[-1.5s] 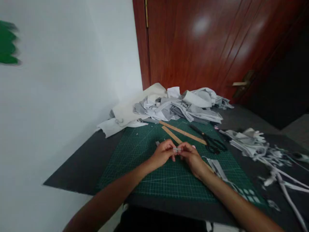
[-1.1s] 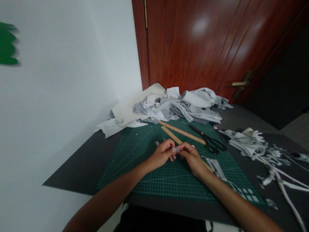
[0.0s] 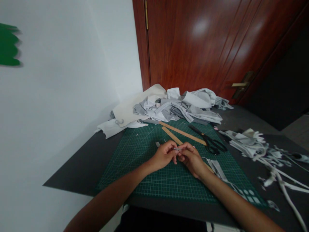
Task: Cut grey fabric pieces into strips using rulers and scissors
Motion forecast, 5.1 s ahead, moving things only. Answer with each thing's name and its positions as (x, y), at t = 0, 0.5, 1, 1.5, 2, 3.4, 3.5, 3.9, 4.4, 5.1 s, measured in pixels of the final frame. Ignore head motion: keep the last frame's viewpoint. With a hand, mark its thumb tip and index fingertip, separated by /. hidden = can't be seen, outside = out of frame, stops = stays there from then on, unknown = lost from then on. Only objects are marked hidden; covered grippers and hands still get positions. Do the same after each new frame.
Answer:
right hand: (179, 150)/(180, 150) (179, 148)/(180, 150) (177, 149)/(178, 151) (176, 149)/(176, 153) (177, 149)/(178, 146) (177, 155)/(174, 151) (177, 156)/(173, 153) (177, 154)/(176, 153) (182, 154)/(176, 152) (183, 154)/(174, 150)

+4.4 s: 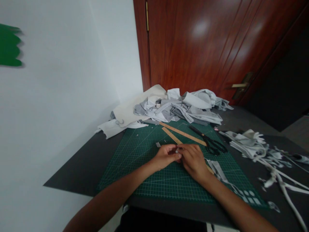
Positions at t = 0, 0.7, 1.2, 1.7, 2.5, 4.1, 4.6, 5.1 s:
left hand: (184, 156)/(182, 152) (184, 155)/(182, 150) (181, 150)/(177, 152) (178, 145)/(177, 149) (160, 145)/(161, 146) (145, 124)/(143, 128) (149, 126)/(147, 130) (150, 126)/(148, 130)

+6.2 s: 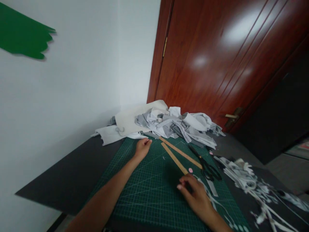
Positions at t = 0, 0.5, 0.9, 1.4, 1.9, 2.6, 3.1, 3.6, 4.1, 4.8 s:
large grey fabric piece with curled edges: hidden hidden (182, 131) (182, 131) (182, 131) (182, 131) (162, 154) (142, 179) (156, 184) (167, 174)
left hand: (151, 140)/(150, 145) (154, 142)/(154, 147) (155, 141)/(154, 146) (156, 142)/(152, 148) (157, 143)/(153, 149) (158, 147)/(154, 152) (156, 150)/(159, 140) (161, 152)/(165, 151) (159, 154)/(161, 142) (160, 162)/(162, 160)
right hand: (179, 185)/(179, 184) (145, 210)/(148, 204) (181, 134)/(179, 132) (201, 143)/(198, 143) (198, 141)/(199, 139) (183, 135)/(181, 137) (184, 143)/(179, 156) (150, 176)/(148, 166) (154, 169)/(156, 169) (169, 167)/(164, 166)

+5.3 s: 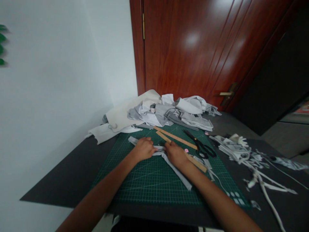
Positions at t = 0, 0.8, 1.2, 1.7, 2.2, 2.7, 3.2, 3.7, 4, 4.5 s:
large grey fabric piece with curled edges: (163, 155) (167, 160) (164, 156) (161, 162) (160, 161) (157, 167) (159, 168) (158, 166) (159, 166) (162, 168)
wide wooden ruler: (186, 155) (180, 147) (182, 143) (161, 159) (160, 163) (159, 174) (164, 184) (162, 182) (162, 182) (162, 186)
left hand: (158, 151)/(151, 151) (158, 158)/(159, 147) (164, 160)/(157, 146) (159, 175)/(150, 163) (162, 182)/(156, 168) (167, 195)/(162, 176) (167, 204)/(167, 183) (158, 182)/(159, 176) (163, 187)/(165, 179) (164, 189)/(164, 189)
right hand: (166, 149)/(166, 149) (180, 147)/(178, 143) (178, 145)/(173, 140) (162, 160)/(160, 160) (162, 166)/(159, 163) (164, 159)/(157, 158) (166, 163)/(161, 153) (166, 160)/(162, 151) (164, 157)/(163, 152) (165, 154)/(164, 154)

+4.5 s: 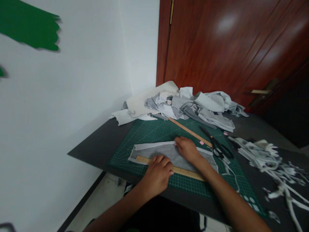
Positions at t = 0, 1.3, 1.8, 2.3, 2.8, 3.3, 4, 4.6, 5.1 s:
large grey fabric piece with curled edges: (171, 156) (194, 141) (185, 139) (183, 138) (182, 142) (184, 143) (175, 132) (180, 139) (178, 137)
left hand: (172, 172)/(172, 172) (175, 137)/(177, 139) (170, 121)/(169, 123) (170, 125)/(171, 123) (171, 122)/(169, 127) (173, 155)/(182, 147) (177, 124)/(176, 125) (177, 125)/(176, 124) (174, 122)/(173, 123)
right hand: (176, 143)/(175, 144) (201, 123)/(201, 129) unknown

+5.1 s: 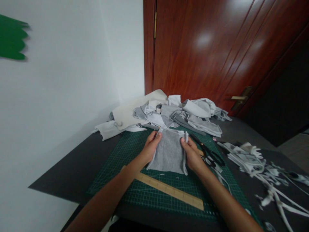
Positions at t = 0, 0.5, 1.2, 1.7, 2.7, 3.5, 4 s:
large grey fabric piece with curled edges: (169, 151) (170, 149) (170, 148) (169, 147) (172, 142) (175, 143) (175, 143)
left hand: (165, 135)/(163, 136) (158, 131)/(158, 138) (156, 130)/(155, 134) (156, 130)/(154, 130) (152, 127)/(150, 127) (155, 129)/(153, 131) (154, 128)/(152, 131)
right hand: (180, 139)/(176, 136) (186, 137)/(184, 139) (191, 134)/(190, 137) (193, 134)/(194, 135) (199, 132)/(201, 134) (203, 131)/(203, 133) (204, 130)/(202, 132)

